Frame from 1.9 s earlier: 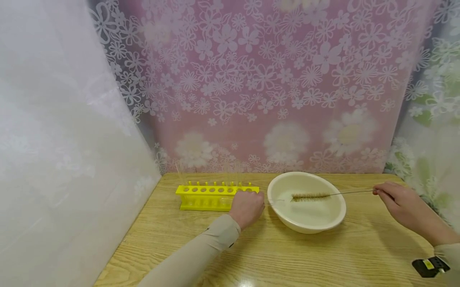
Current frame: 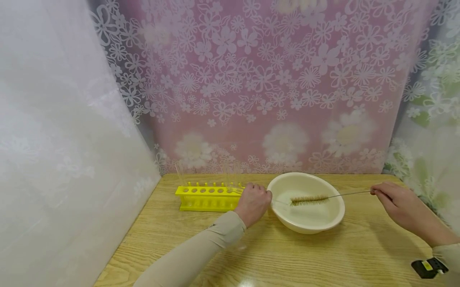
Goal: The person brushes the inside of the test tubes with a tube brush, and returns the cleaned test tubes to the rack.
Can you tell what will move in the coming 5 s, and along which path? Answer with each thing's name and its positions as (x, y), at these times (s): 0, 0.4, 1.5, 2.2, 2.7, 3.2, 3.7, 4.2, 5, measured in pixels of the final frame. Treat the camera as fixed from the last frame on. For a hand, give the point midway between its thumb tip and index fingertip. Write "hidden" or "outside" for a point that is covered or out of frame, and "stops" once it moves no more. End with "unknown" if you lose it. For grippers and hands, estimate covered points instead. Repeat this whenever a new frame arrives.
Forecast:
wire tube brush with tan bristles: (331, 197) (331, 197) (330, 195) (329, 194) (327, 194) (327, 195) (328, 196) (328, 197) (326, 205)
clear glass test tube: (259, 197) (258, 197) (243, 193) (213, 169) (209, 166) (214, 166) (218, 176) (220, 181) (220, 183)
left hand: (268, 196) (268, 197) (256, 190) (223, 163) (219, 160) (222, 163) (226, 171) (229, 178) (231, 180)
right hand: (375, 190) (375, 191) (374, 189) (374, 188) (371, 188) (371, 189) (372, 189) (373, 190) (366, 196)

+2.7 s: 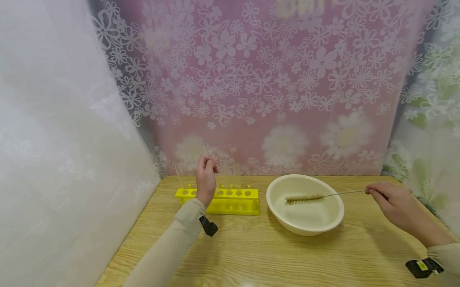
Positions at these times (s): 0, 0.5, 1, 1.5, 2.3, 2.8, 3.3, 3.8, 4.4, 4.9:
wire tube brush with tan bristles: (326, 195) (326, 197) (327, 198) (327, 199) (325, 206) stops
clear glass test tube: (209, 167) (214, 168) (218, 178) (219, 183) stops
left hand: (219, 162) (222, 165) (226, 173) (229, 180) (230, 182) (226, 181) (207, 188) (189, 182) (190, 177) (190, 176)
right hand: (370, 189) (370, 190) (371, 191) (372, 191) (365, 197) (365, 198) (364, 198) stops

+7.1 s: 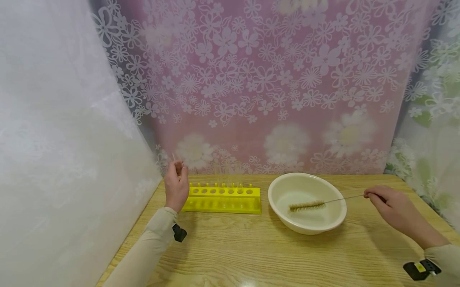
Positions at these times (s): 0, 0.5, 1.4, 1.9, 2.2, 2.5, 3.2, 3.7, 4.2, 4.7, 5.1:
wire tube brush with tan bristles: (327, 202) (330, 193) (333, 189) (335, 188) (334, 188) (330, 189) (326, 192) (310, 196) (295, 198) (282, 201) (270, 203)
clear glass test tube: (179, 168) (183, 170) (233, 198) (249, 201) (252, 202) (253, 201) (255, 202) (257, 203) (259, 205) (262, 205) (265, 204)
left hand: (191, 164) (195, 163) (249, 191) (265, 202) (269, 203) (270, 202) (272, 203) (276, 205) (276, 204) (279, 205) (282, 207)
right hand: (369, 193) (375, 187) (379, 183) (383, 181) (381, 181) (378, 184) (370, 185) (351, 188) (336, 190) (319, 194) (306, 199)

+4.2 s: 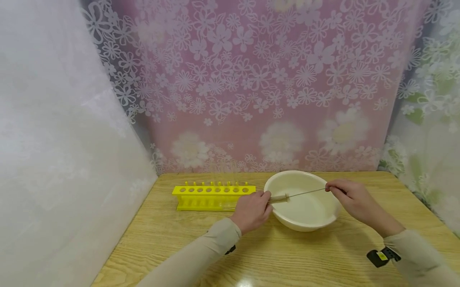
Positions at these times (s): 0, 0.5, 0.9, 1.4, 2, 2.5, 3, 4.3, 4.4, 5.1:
wire tube brush with tan bristles: (290, 196) (277, 199) (266, 201) stops
right hand: (330, 188) (314, 192) (301, 197) (304, 195) (309, 198) (305, 196) (307, 201) (304, 197) (305, 197) (308, 202)

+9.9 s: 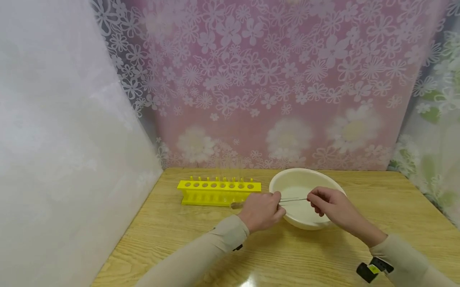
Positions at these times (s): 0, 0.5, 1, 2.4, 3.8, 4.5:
wire tube brush with tan bristles: (271, 202) (271, 202) (280, 202) (291, 199) (302, 194) (279, 198)
clear glass test tube: (265, 203) (266, 203) (264, 203) (254, 203) (250, 201) (258, 199)
left hand: (281, 206) (280, 206) (279, 205) (271, 203) (267, 201) (275, 202)
right hand: (311, 200) (314, 203) (324, 202) (331, 198) (345, 194) (319, 198)

